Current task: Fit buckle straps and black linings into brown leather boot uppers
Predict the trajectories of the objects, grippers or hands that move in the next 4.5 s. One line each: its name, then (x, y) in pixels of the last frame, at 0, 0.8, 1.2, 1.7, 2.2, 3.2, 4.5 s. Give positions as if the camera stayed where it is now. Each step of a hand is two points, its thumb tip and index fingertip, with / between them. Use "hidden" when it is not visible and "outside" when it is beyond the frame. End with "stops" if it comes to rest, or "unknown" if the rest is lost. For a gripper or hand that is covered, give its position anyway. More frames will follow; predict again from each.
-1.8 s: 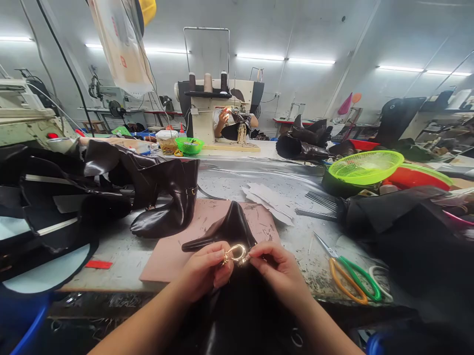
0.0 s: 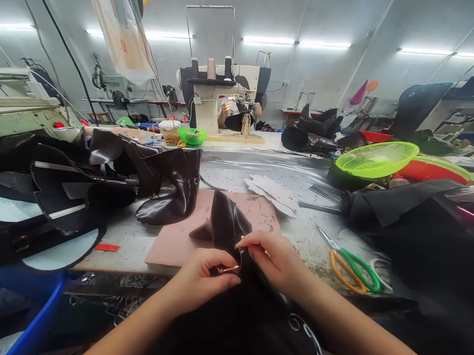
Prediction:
gold metal buckle: (230, 268) (227, 270) (230, 274) (235, 277) (230, 284) (235, 278) (235, 270)
left hand: (238, 277)/(238, 276) (232, 268)/(230, 270) (238, 270)/(235, 274) (241, 279)/(240, 278) (235, 291)/(238, 293) (243, 287)/(245, 286) (243, 275)/(249, 271)
right hand: (253, 244)/(241, 245) (249, 286)/(237, 272) (258, 286)/(260, 277) (248, 284)/(245, 276) (245, 289)/(236, 277) (252, 296)/(248, 275) (253, 278)/(259, 281)

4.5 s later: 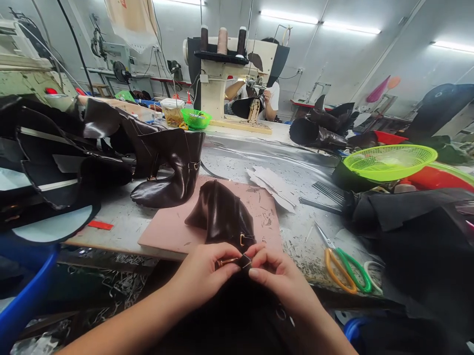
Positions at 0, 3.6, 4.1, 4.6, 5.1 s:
brown leather boot upper: (228, 225) hidden hidden (241, 218) (238, 221)

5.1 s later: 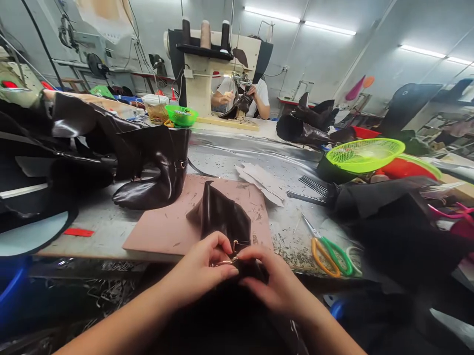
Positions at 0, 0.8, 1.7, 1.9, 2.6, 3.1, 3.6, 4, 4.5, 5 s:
gold metal buckle: (225, 262) (225, 268) (231, 263) (232, 259) (233, 264) (234, 265) (236, 266) (234, 269) (230, 265) (229, 260)
left hand: (236, 268)/(228, 256) (234, 268)/(230, 264) (234, 275)/(239, 278) (240, 271)/(237, 280) (237, 274)/(233, 277) (235, 279)/(237, 287) (240, 276)/(246, 273) (241, 280)/(237, 274) (240, 280)/(235, 283) (235, 281)/(230, 283)
right hand: (243, 281)/(238, 256) (241, 274)/(232, 260) (235, 261)/(234, 269) (238, 264)/(239, 258) (243, 270)/(236, 262) (240, 259)/(231, 255) (257, 270)/(247, 264) (252, 270)/(243, 271) (236, 264)/(238, 268) (236, 263)/(235, 270)

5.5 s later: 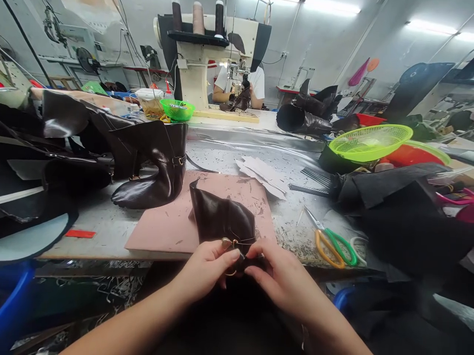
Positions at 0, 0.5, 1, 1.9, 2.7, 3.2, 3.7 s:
brown leather boot upper: (224, 223) (226, 223) (225, 222) (190, 154) (214, 209) (221, 199) (209, 206)
left hand: (243, 250)/(239, 264) (237, 241)/(237, 254) (243, 242)/(235, 259) (188, 239)/(186, 227) (206, 235)/(216, 222) unknown
right hand: (251, 266)/(247, 261) (249, 262)/(241, 269) (250, 272)/(246, 274) (236, 200)/(231, 203) (253, 217)/(249, 188) (248, 222)/(244, 187) (232, 214)/(231, 200)

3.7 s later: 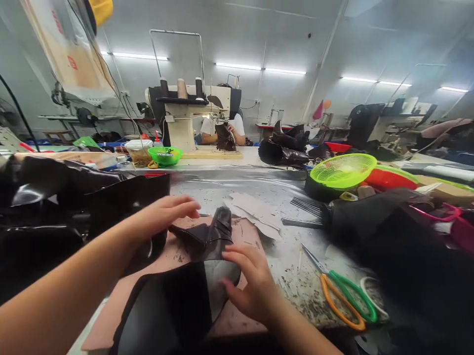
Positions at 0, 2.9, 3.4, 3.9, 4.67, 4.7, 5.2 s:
brown leather boot upper: (194, 286) (254, 301) stops
right hand: (224, 284)/(223, 264) outside outside unknown

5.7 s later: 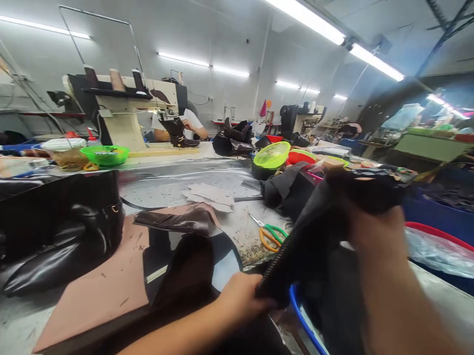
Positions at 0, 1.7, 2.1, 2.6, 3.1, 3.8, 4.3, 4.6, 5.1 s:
brown leather boot upper: (185, 251) (183, 245) (142, 205) (187, 258) (185, 260) (184, 256) (184, 255) (184, 253) (178, 256)
black fabric boot lining: (326, 227) hidden hidden (175, 227) (181, 225) (181, 218) (179, 211) (179, 210) (172, 212)
right hand: (330, 193)/(339, 185) (192, 239)/(187, 227) (209, 246)/(193, 208) (202, 273)/(207, 281) (201, 282)/(210, 298) (201, 249)/(210, 251) (200, 231)/(210, 235) (199, 229)/(210, 234) (198, 234)/(206, 239)

